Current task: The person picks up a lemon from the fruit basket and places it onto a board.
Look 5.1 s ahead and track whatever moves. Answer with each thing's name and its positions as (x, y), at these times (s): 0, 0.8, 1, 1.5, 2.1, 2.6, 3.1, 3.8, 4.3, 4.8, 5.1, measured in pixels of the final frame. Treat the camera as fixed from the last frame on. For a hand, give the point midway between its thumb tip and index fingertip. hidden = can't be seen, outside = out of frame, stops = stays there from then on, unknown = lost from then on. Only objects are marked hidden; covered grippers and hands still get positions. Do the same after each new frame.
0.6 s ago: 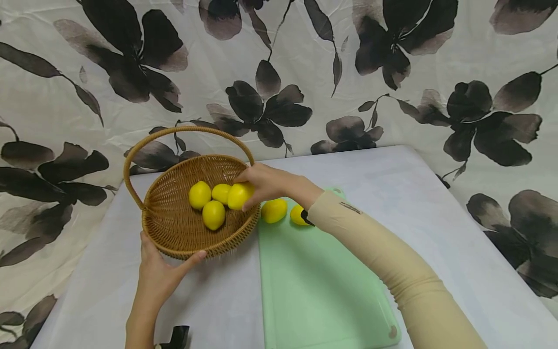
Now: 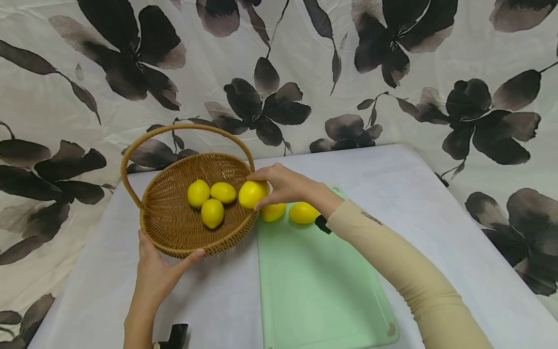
yellow lemon: (253, 194) (272, 208) (277, 218) (281, 238) (282, 244) (280, 242) (269, 239) (265, 231) stops
right hand: (242, 194) (263, 209) (267, 217) (271, 237) (271, 243) (266, 239) (262, 240) (262, 230) (266, 214) (255, 205) (248, 205)

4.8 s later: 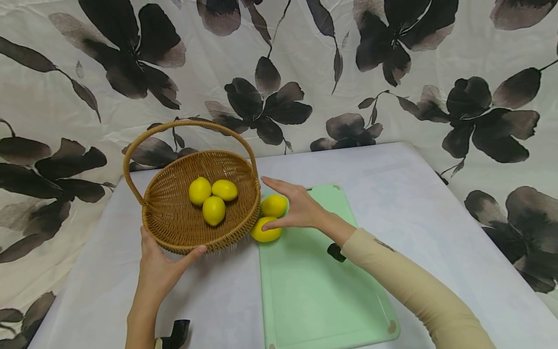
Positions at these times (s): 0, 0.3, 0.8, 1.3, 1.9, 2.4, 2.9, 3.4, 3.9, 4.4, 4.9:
right hand: (256, 204) (249, 203) (243, 199) (234, 192) (218, 186) (211, 184) (203, 183) (189, 175) (170, 171) (165, 166) (158, 173)

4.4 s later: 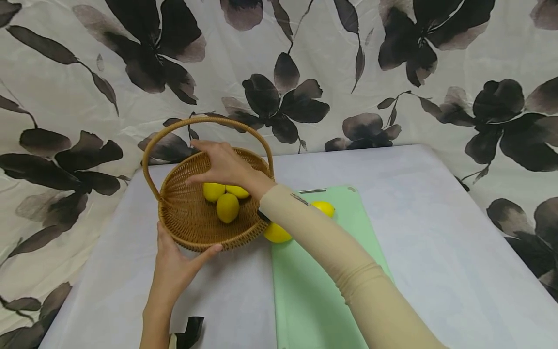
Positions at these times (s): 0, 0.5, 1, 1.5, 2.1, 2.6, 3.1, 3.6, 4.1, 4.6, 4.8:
yellow lemon: (228, 207) (228, 207) (228, 207) (230, 210) (225, 209) (220, 208) (213, 204) (217, 203) (219, 198) (224, 195) (225, 194)
right hand: (182, 162) (174, 168) (204, 202) (213, 205) (216, 211) (210, 206) (204, 209) (208, 206) (211, 201) (217, 198) (219, 198)

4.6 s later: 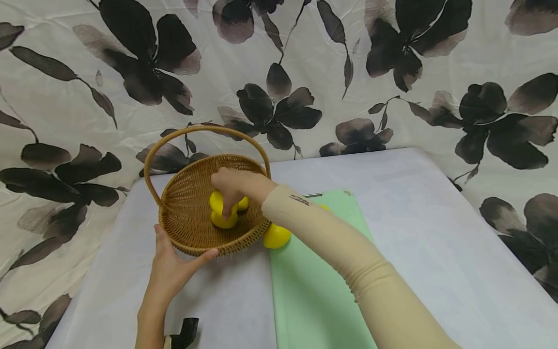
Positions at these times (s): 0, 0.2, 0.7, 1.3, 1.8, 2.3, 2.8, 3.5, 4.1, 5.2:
yellow lemon: (221, 202) (221, 201) (230, 195) (245, 194) (256, 193) (261, 194) (278, 192) (314, 211) (328, 237) (331, 244)
right hand: (214, 205) (216, 206) (223, 201) (235, 197) (246, 195) (250, 194) (267, 194) (303, 209) (316, 235) (321, 242)

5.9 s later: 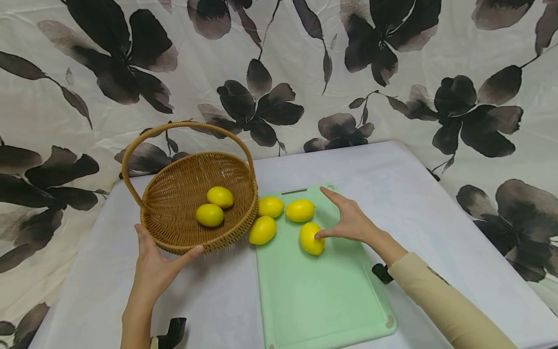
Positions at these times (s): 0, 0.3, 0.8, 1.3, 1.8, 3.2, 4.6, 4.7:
right hand: (309, 210) (302, 207) (280, 197) (251, 195) (227, 191) (185, 181) (158, 181) (163, 191)

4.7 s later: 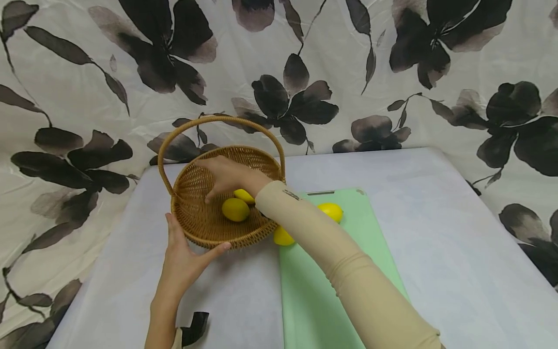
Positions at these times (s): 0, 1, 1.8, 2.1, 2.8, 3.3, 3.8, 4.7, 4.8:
yellow lemon: (235, 209) (233, 211) (220, 204) (212, 198) (238, 184) (267, 176) (291, 185) (306, 223) (307, 230)
right hand: (193, 182) (223, 208) (214, 205) (210, 202) (232, 187) (258, 177) (281, 187) (298, 222) (299, 229)

